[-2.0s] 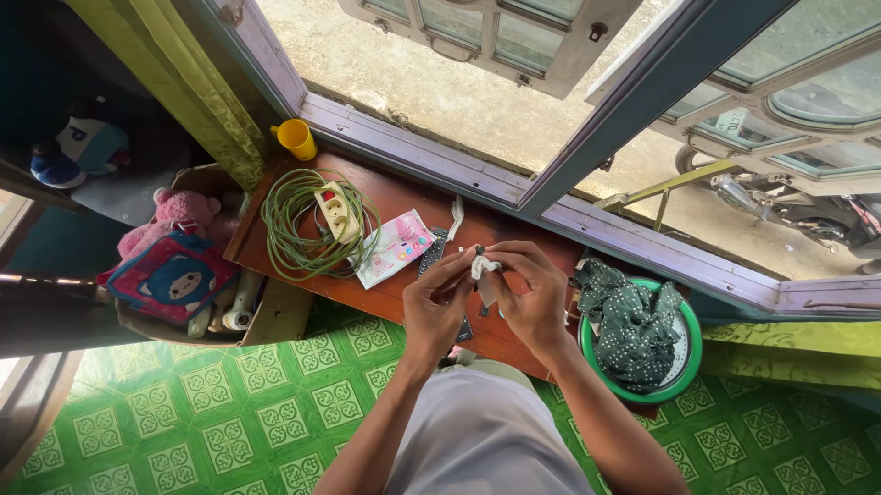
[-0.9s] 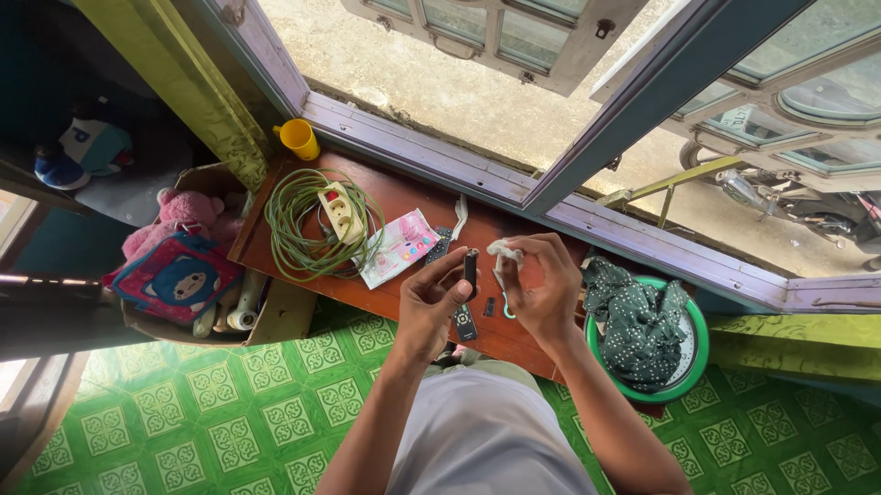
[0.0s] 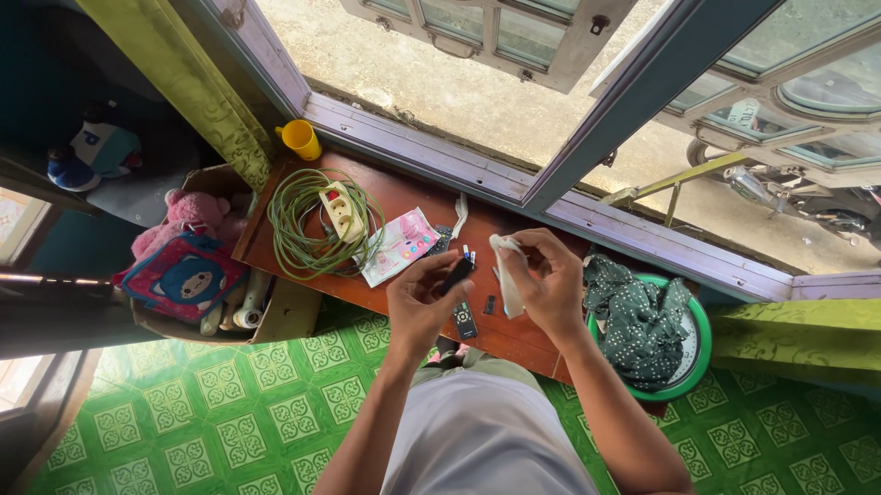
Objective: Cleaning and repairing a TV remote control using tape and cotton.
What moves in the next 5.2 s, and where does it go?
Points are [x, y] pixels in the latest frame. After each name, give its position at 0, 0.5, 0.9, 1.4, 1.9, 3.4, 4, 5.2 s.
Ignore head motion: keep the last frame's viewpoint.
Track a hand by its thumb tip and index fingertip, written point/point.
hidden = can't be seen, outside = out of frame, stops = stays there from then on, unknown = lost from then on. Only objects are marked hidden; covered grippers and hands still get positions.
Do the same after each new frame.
white wipe: [507, 269] [500, 275] [523, 276] [534, 268] [546, 272] [562, 270] [552, 281] [557, 293]
black battery cover: [456, 275] [466, 289] [473, 298] [506, 305] [513, 304] [538, 305] [525, 305] [538, 293]
left hand: [469, 287]/[456, 254] [482, 290]/[475, 263] [492, 286]/[492, 262] [533, 293]/[518, 290] [536, 299]/[516, 284] [559, 297]/[540, 282] [539, 295]/[531, 279] [541, 306]/[543, 289]
right hand: [505, 250]/[505, 243] [496, 278]/[495, 262] [524, 265]/[522, 256] [540, 287]/[557, 233] [537, 290]/[526, 283] [544, 285]/[543, 268] [538, 292]/[541, 265] [537, 290]/[550, 269]

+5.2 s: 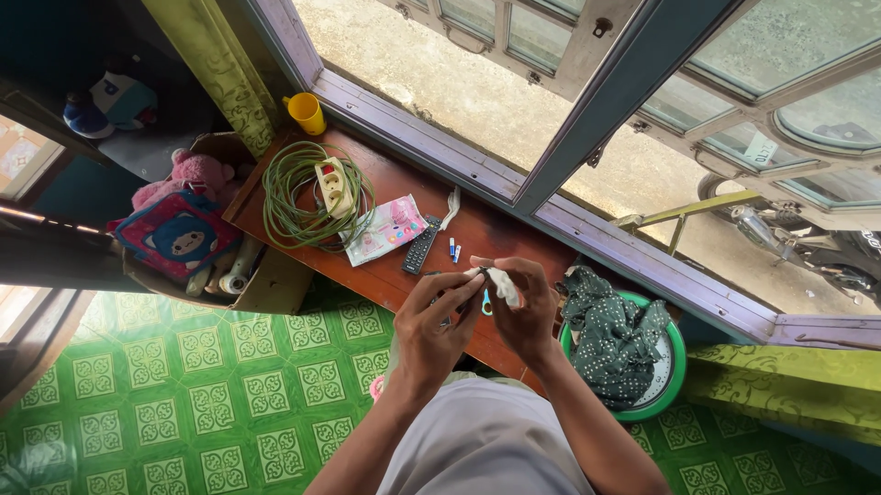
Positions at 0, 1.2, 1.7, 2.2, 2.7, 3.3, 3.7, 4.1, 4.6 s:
white wipe: [504, 286] [487, 286] [479, 294] [485, 280] [483, 264] [483, 253] stops
black battery cover: [476, 278] [451, 284] [445, 282] [434, 272] [448, 277] [484, 272] [488, 282] hidden hidden
black remote control: [440, 309] [440, 309] [440, 309] [440, 309] [440, 309] [427, 280] [429, 283] [433, 284] [425, 278]
left hand: [480, 292]/[480, 274] [464, 287]/[460, 271] [448, 281]/[418, 261] [455, 274]/[429, 244] [453, 277]/[450, 271] [450, 290]/[435, 278] [450, 306]/[421, 293] [453, 307]/[427, 294] [432, 299]/[432, 283]
right hand: [486, 281]/[501, 261] [490, 278]/[491, 265] [498, 287]/[486, 270] [501, 275]/[483, 256] [496, 270]/[509, 245] [494, 273]/[494, 270] [500, 284]/[502, 280] [472, 269]/[479, 256] [458, 264]/[461, 247]

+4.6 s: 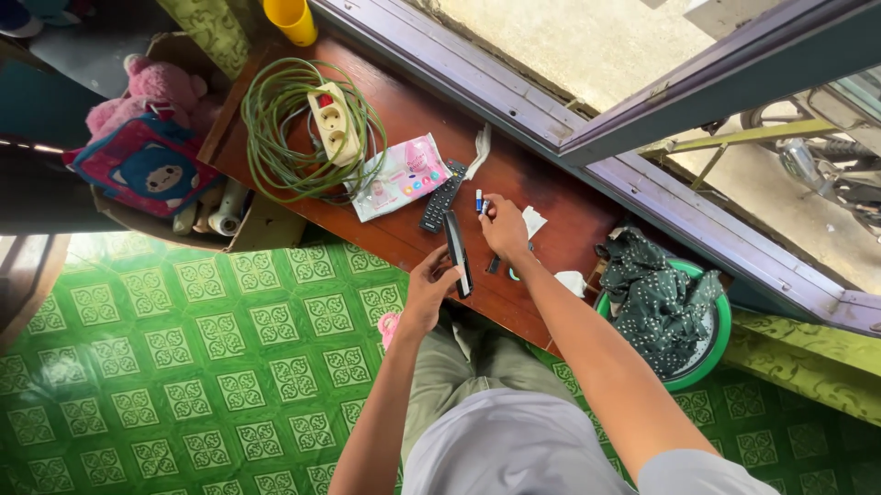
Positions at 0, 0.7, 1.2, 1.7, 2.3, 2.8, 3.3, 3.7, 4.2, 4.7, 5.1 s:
black remote control: [457, 254] [427, 230] [406, 227] [410, 228] [415, 217] [417, 211] [418, 206] [430, 195] [421, 223] [425, 220] [420, 215]
blue and white battery: [486, 208] [490, 213] [427, 250] [406, 265] hidden hidden hidden [432, 228] hidden hidden hidden
left hand: [459, 268]/[457, 245] [418, 239]/[443, 216] [399, 238]/[431, 208] [396, 242]/[434, 205] [395, 231]/[427, 189] [401, 225]/[431, 192] [403, 216]/[436, 191] [422, 206]/[447, 186] [419, 234]/[423, 209] stops
right hand: [481, 217]/[485, 197] [493, 217]/[501, 212] [452, 245]/[457, 229] [422, 262]/[419, 240] [424, 268]/[418, 238] [427, 264]/[419, 231] [411, 292]/[426, 226] [456, 248]/[442, 223] [507, 205]/[502, 205] [481, 200]/[482, 193] [473, 204]/[480, 192]

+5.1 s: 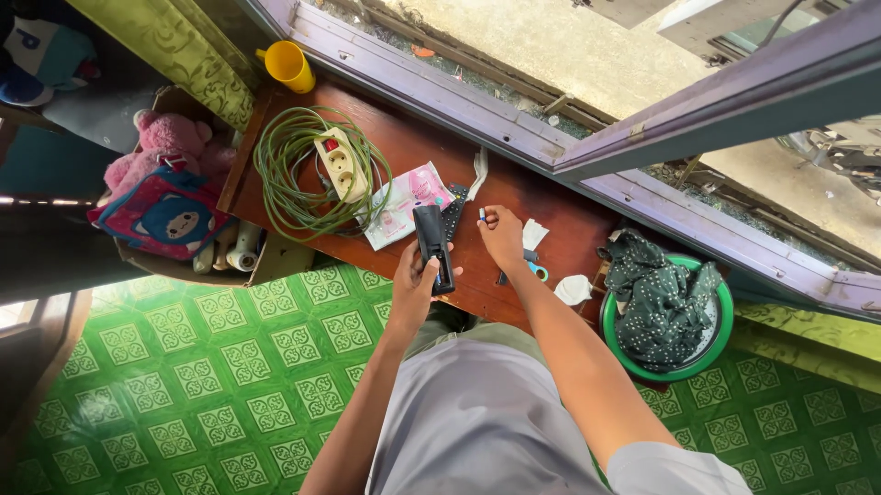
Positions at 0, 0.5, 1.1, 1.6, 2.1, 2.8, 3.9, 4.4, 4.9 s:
blue and white battery: [482, 214] [480, 216] [482, 216] [481, 217] [486, 232] [474, 266] [453, 289] stops
left hand: [433, 260]/[431, 236] [431, 256]/[427, 232] [433, 254]/[430, 230] [432, 252]/[428, 225] [433, 245]/[431, 219] [459, 275]/[438, 225] [449, 281]/[434, 231] [451, 286]/[434, 230] [445, 277]/[434, 230]
right hand: [479, 221]/[485, 209] [479, 220]/[484, 212] [482, 220]/[487, 213] [482, 221]/[488, 207] [488, 236]/[490, 210] [487, 268]/[493, 249] [481, 312]/[464, 299] [488, 315]/[465, 304] [474, 320]/[465, 303]

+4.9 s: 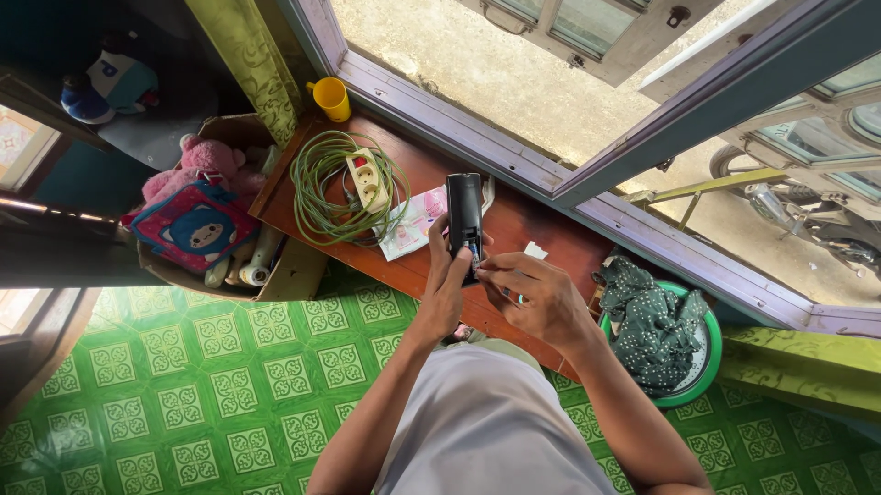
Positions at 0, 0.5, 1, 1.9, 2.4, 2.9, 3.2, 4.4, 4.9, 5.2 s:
black remote control: [465, 228] [467, 227] [466, 226] [468, 223] [468, 222] [487, 228] [481, 225] [481, 236] [481, 248] [482, 263]
blue and white battery: [467, 246] [465, 254] [466, 254] [471, 249] [471, 248] hidden hidden hidden [478, 266] [480, 280]
blue and white battery: [475, 253] [474, 253] [474, 253] [476, 249] [476, 248] hidden hidden hidden [485, 266] [486, 281]
left hand: [465, 250]/[457, 213] [444, 246]/[459, 211] [446, 244]/[458, 210] [458, 246]/[459, 207] [457, 245]/[459, 206] [463, 244]/[476, 205] [472, 243]/[469, 209] [484, 268]/[473, 225] [486, 275]/[477, 233] [487, 289]/[482, 253]
right hand: [488, 292]/[481, 273] [485, 289]/[481, 274] [486, 284]/[480, 269] [489, 282]/[481, 265] [484, 281]/[480, 267] [488, 277]/[487, 264] [488, 266]/[493, 253] [480, 253]/[474, 230] [528, 230]/[527, 201] [539, 246]/[541, 230]

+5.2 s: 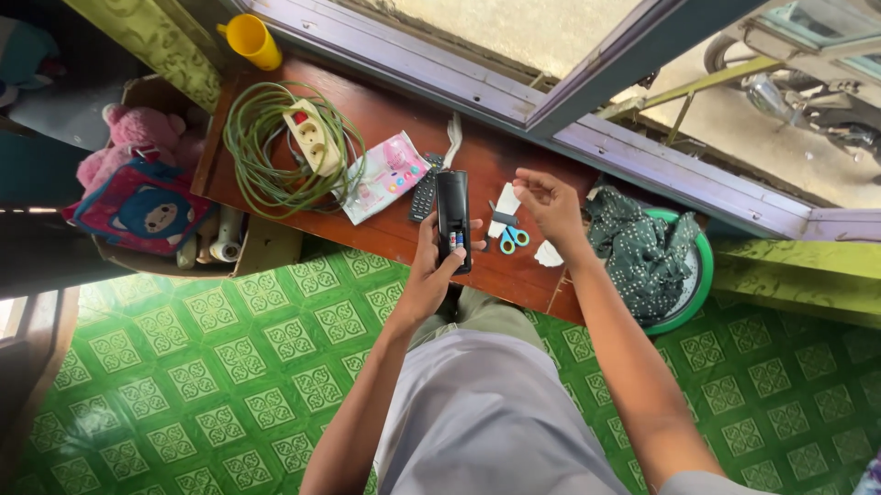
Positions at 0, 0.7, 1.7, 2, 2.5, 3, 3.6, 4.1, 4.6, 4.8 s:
black battery cover: [504, 217] [503, 214] [511, 212] [509, 219] [517, 223] [511, 243] [491, 266] [491, 273] stops
black remote control: [453, 221] [459, 260] [462, 267] [457, 244] [468, 224] [474, 224] [477, 220] stops
blue and white battery: [453, 241] [459, 276] [464, 282] [459, 261] [470, 252] [479, 257] hidden hidden hidden hidden
blue and white battery: [460, 241] [465, 275] [470, 280] [466, 259] [479, 249] [489, 259] hidden hidden hidden hidden
left hand: [461, 249]/[452, 210] [468, 282]/[458, 247] [474, 290]/[456, 257] [469, 272]/[453, 233] [454, 246]/[459, 208] [468, 248]/[482, 216] [468, 251]/[479, 218] [472, 255]/[477, 222] [476, 247]/[482, 214] [481, 248]/[485, 216]
right hand: [517, 190]/[518, 172] [507, 227]/[512, 208] [511, 220]/[517, 207] [513, 225]/[517, 208] [530, 228]/[531, 200] [525, 224]/[522, 190] [504, 239]/[494, 223] [501, 250]/[495, 231] stops

